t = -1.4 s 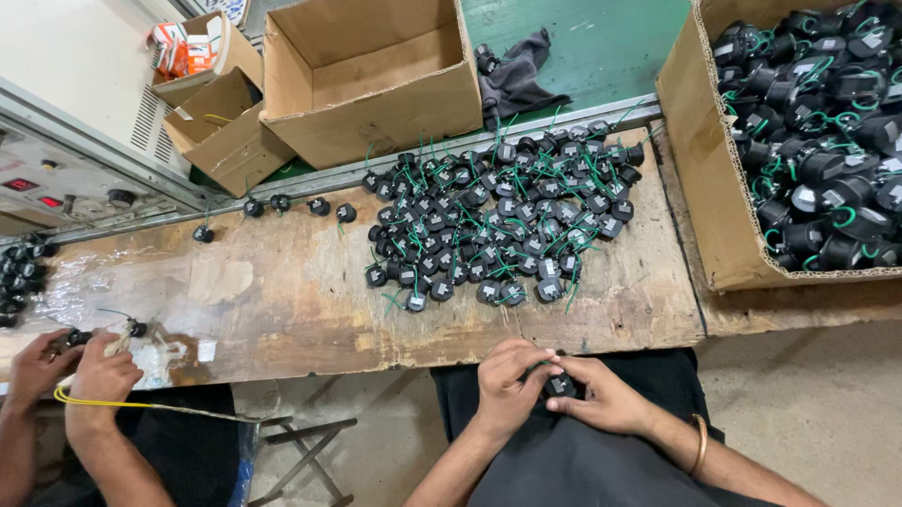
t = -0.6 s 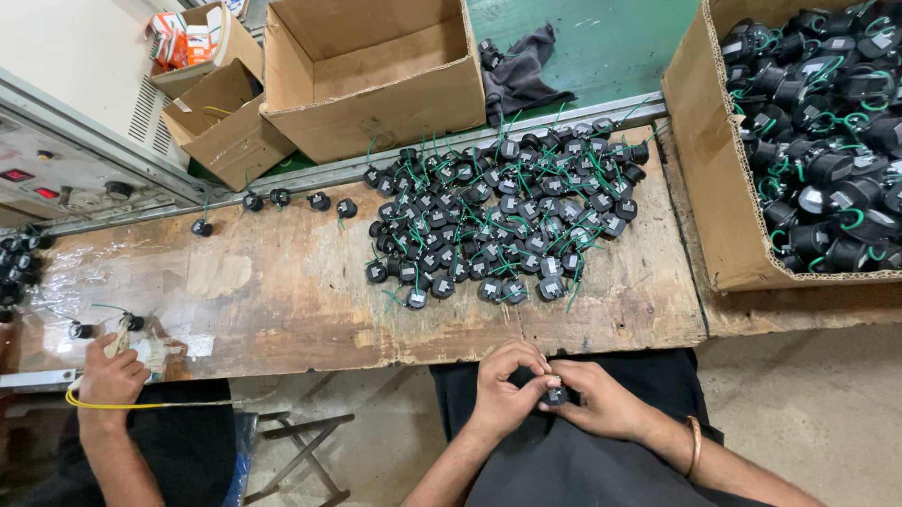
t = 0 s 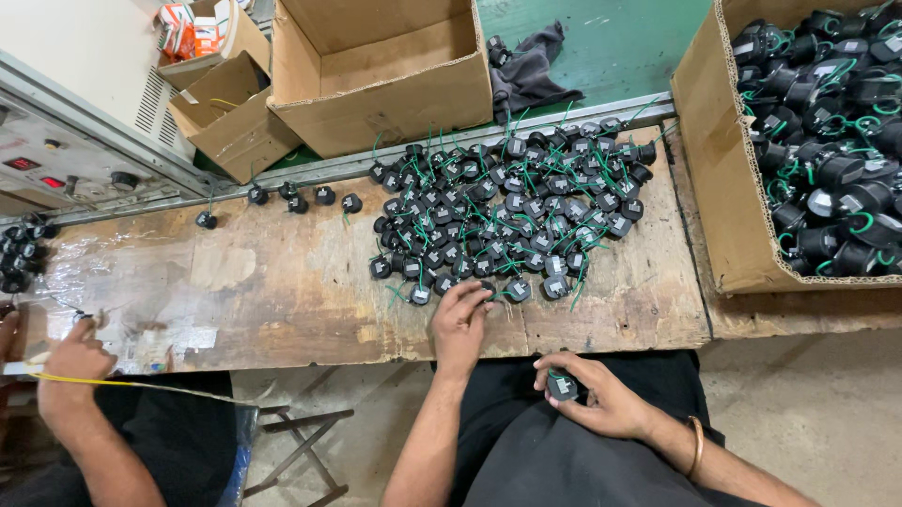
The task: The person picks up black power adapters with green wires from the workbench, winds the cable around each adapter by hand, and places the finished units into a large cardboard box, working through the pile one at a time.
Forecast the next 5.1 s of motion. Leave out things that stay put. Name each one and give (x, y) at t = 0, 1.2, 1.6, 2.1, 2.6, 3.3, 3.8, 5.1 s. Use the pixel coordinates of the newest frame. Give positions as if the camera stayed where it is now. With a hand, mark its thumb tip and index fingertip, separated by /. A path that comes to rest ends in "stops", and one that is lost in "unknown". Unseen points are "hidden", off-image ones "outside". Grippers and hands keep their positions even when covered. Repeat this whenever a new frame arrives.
black adapter with green wire: (562, 386) (588, 381) (583, 383) (583, 379) (583, 379) hidden hidden hidden
black adapter with green wire: (486, 290) (568, 373) (561, 376) (563, 375) (564, 375) (590, 378) (597, 372) (597, 374)
black adapter with green wire: (419, 294) (419, 294) (419, 294) (419, 294) (419, 294) (415, 300) (406, 306) (568, 371)
left hand: (485, 304)/(490, 291) (553, 377)/(562, 364) (553, 367)/(544, 363) (558, 363)/(550, 358) (559, 366)/(553, 354) (426, 298)/(415, 287) (420, 311)/(403, 299) (553, 376)/(563, 361)
right hand: (554, 399)/(538, 368) (554, 395)/(552, 369) (553, 393)/(552, 369) (554, 390)/(550, 363) (556, 389)/(555, 360) (557, 399)/(571, 379) (565, 390)/(578, 372) (561, 393)/(563, 360)

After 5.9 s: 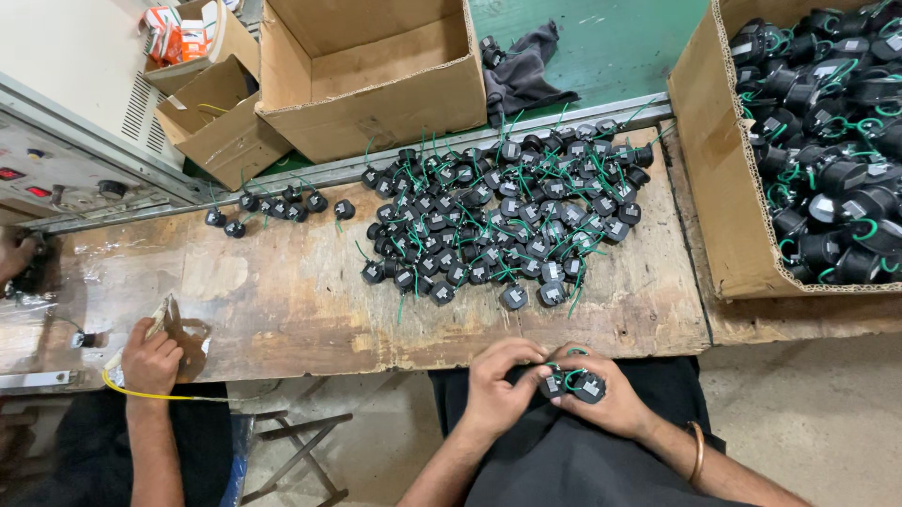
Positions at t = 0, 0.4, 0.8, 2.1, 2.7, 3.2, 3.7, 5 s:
black adapter with green wire: (589, 387) (601, 378) (607, 372) (609, 372) (609, 379) (617, 371) (622, 361) (609, 381)
black adapter with green wire: (552, 383) (565, 371) (571, 364) (586, 361) (586, 365) (594, 358) (602, 347) (594, 362)
black adapter with green wire: (441, 293) (441, 293) (441, 293) (562, 384) (558, 379) (566, 370) (576, 357) (564, 353)
black adapter with green wire: (513, 297) (513, 297) (513, 297) (513, 297) (513, 297) (513, 293) (491, 326) (557, 380)
left hand: (546, 369)/(536, 360) (421, 322)/(393, 307) (457, 321)/(433, 295) (553, 362)/(551, 353) (551, 364)/(537, 356) (524, 328)/(520, 294) (494, 329)/(485, 315) (556, 370)/(538, 367)
right hand: (558, 403)/(552, 374) (567, 392)/(561, 366) (576, 384)/(564, 358) (584, 385)/(570, 356) (575, 386)/(569, 359) (584, 379)/(579, 349) (596, 367)/(589, 335) (567, 387)/(577, 353)

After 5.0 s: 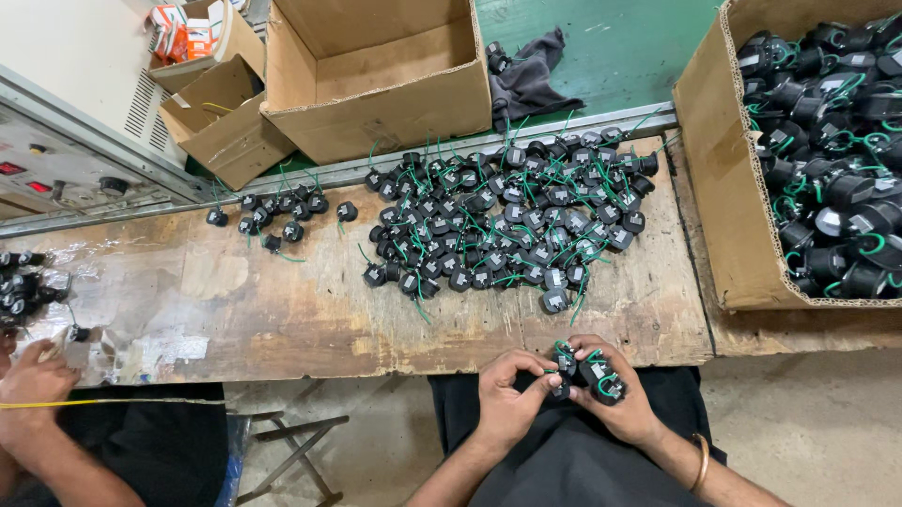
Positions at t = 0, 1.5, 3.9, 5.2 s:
black adapter with green wire: (461, 280) (572, 378) hidden hidden
left hand: (557, 378)/(539, 374) (559, 363)/(565, 351) (482, 310)/(463, 291) (466, 305)/(462, 291)
right hand: (567, 394)/(578, 361) (579, 395)/(564, 342) (778, 277)/(763, 249) (540, 345)/(530, 327)

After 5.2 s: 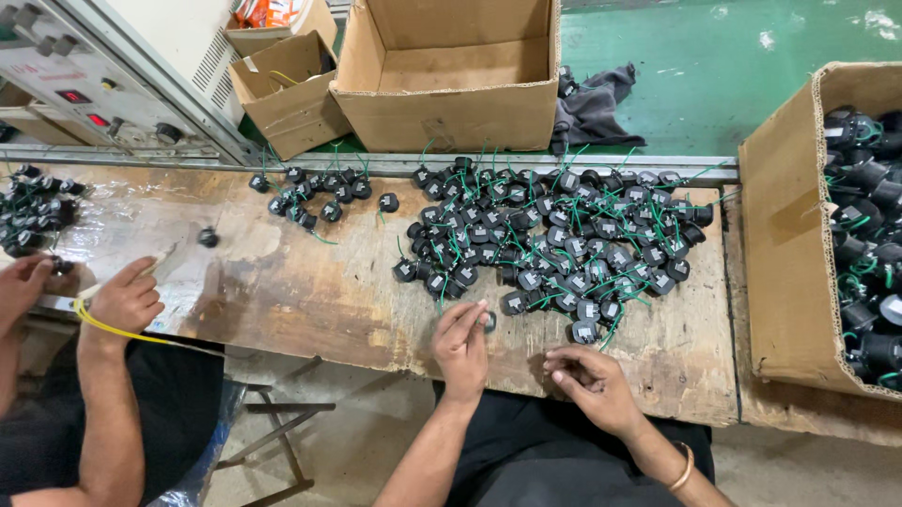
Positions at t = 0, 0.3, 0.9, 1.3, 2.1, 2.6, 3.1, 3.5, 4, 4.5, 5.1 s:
black adapter with green wire: (486, 321) (560, 379) (554, 378) (554, 382) (564, 361) hidden hidden hidden hidden hidden hidden
black adapter with green wire: (513, 303) (513, 303) (513, 303) (513, 303) (512, 343) (555, 371) (554, 375) (570, 370) (567, 378) (576, 358) hidden
black adapter with green wire: (536, 299) (536, 299) (536, 299) (536, 299) (536, 299) (536, 299) (536, 299) (536, 299) (528, 306) (542, 342) (563, 370)
left hand: (490, 318)/(489, 304) (557, 354)/(559, 345) (564, 372)/(538, 364) (534, 338)/(521, 312) (510, 334)/(506, 322) (549, 354)/(546, 347) (551, 366)/(534, 359) (537, 329)/(527, 306) (507, 312)/(515, 294) (538, 330)/(536, 321) (554, 373)/(554, 361)
right hand: (555, 373)/(549, 353) (547, 397)/(548, 362) (544, 393)/(542, 363) (542, 392)/(542, 369) (551, 377)/(547, 338) (547, 389)/(550, 353) (545, 389)/(547, 355) (555, 383)/(557, 359) (551, 380)/(541, 369) (555, 378)/(559, 336) (554, 381)/(556, 351)

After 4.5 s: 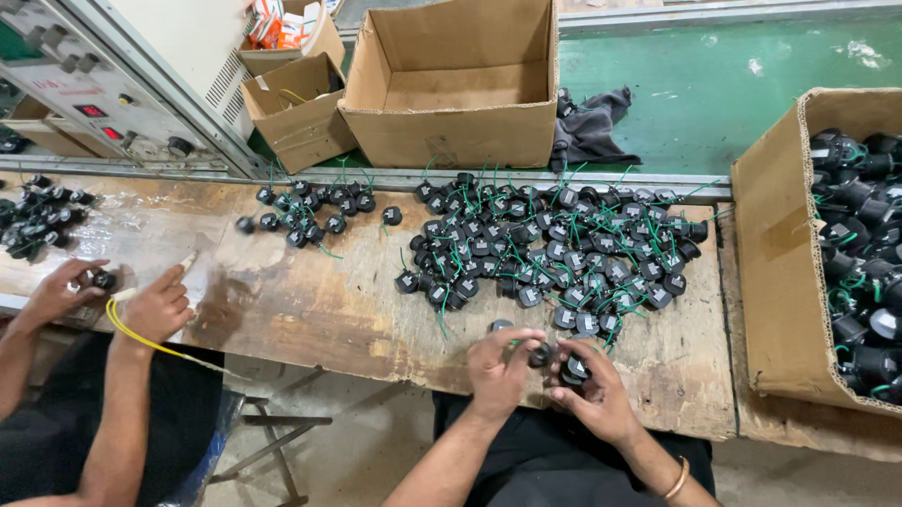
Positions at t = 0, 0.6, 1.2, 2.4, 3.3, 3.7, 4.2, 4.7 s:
black adapter with green wire: (541, 353) (562, 383) (567, 389) (586, 395) (577, 401) (577, 401) (573, 404) (613, 379)
black adapter with green wire: (500, 328) (500, 328) (500, 328) (521, 361) (553, 385) (550, 387) (543, 390) (591, 369)
black adapter with green wire: hidden (507, 286) (507, 286) (507, 286) (507, 286) (507, 286) (507, 286) (526, 316)
left hand: (538, 342)/(535, 333) (553, 385)/(553, 373) (551, 372)/(546, 356) (518, 354)/(507, 327) (556, 376)/(541, 371) (528, 350)/(520, 346) (534, 354)/(529, 346) (541, 318)/(526, 277)
right hand: (554, 391)/(558, 349) (554, 394)/(556, 364) (551, 397)/(562, 371) (548, 403)/(554, 367) (552, 398)/(558, 368) (550, 403)/(557, 373) (542, 406)/(549, 376) (589, 391)/(582, 358)

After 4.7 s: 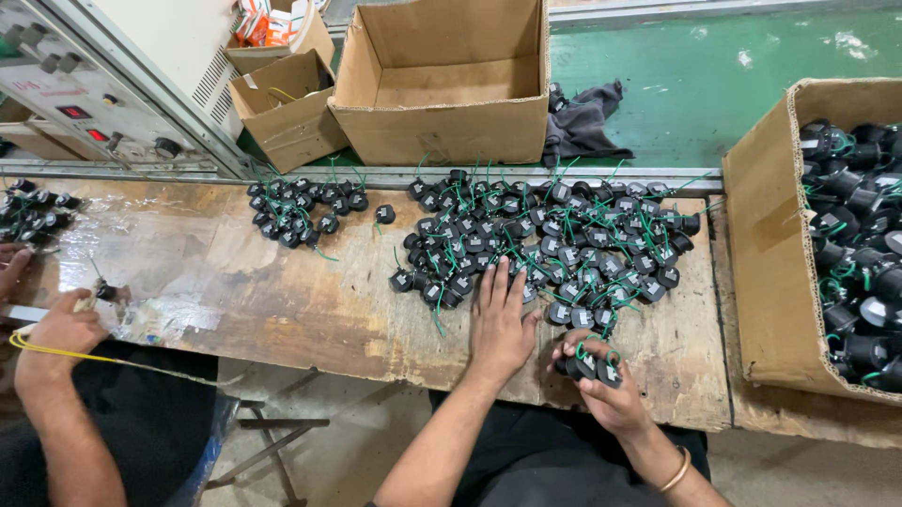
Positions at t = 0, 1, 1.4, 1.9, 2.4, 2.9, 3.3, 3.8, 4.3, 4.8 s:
black adapter with green wire: (609, 373) (603, 375) (617, 370) (619, 375) (626, 372) (624, 370) (626, 364) (618, 374) (605, 383) (603, 391)
black adapter with green wire: (586, 363) (583, 355) (598, 356) (601, 358) (607, 353) (605, 353) (613, 346) (610, 348) (596, 357) (585, 367)
black adapter with green wire: (521, 312) (563, 373) (571, 370) (570, 373) (580, 372) (578, 368) (580, 347) (579, 351) (562, 357) (553, 373)
black adapter with green wire: (527, 292) (527, 292) (527, 292) (527, 292) (505, 290) (503, 306) (502, 320) (573, 371) (564, 377) (563, 401)
left hand: (536, 314)/(520, 273) (564, 343)/(562, 336) (557, 364)/(559, 355) (550, 356)/(539, 347) (519, 312)/(511, 286) (497, 297)/(496, 285) (491, 307)/(491, 297) (558, 359)/(564, 348) (558, 372)/(541, 364) (496, 318)/(490, 310)
right hand: (585, 385)/(578, 352) (571, 379)/(569, 337) (589, 372)/(587, 339) (585, 377)/(586, 345) (597, 372)/(589, 338) (596, 368)/(586, 333) (606, 363)/(594, 323) (584, 382)/(594, 335) (569, 391)/(581, 347) (567, 406)/(566, 355)

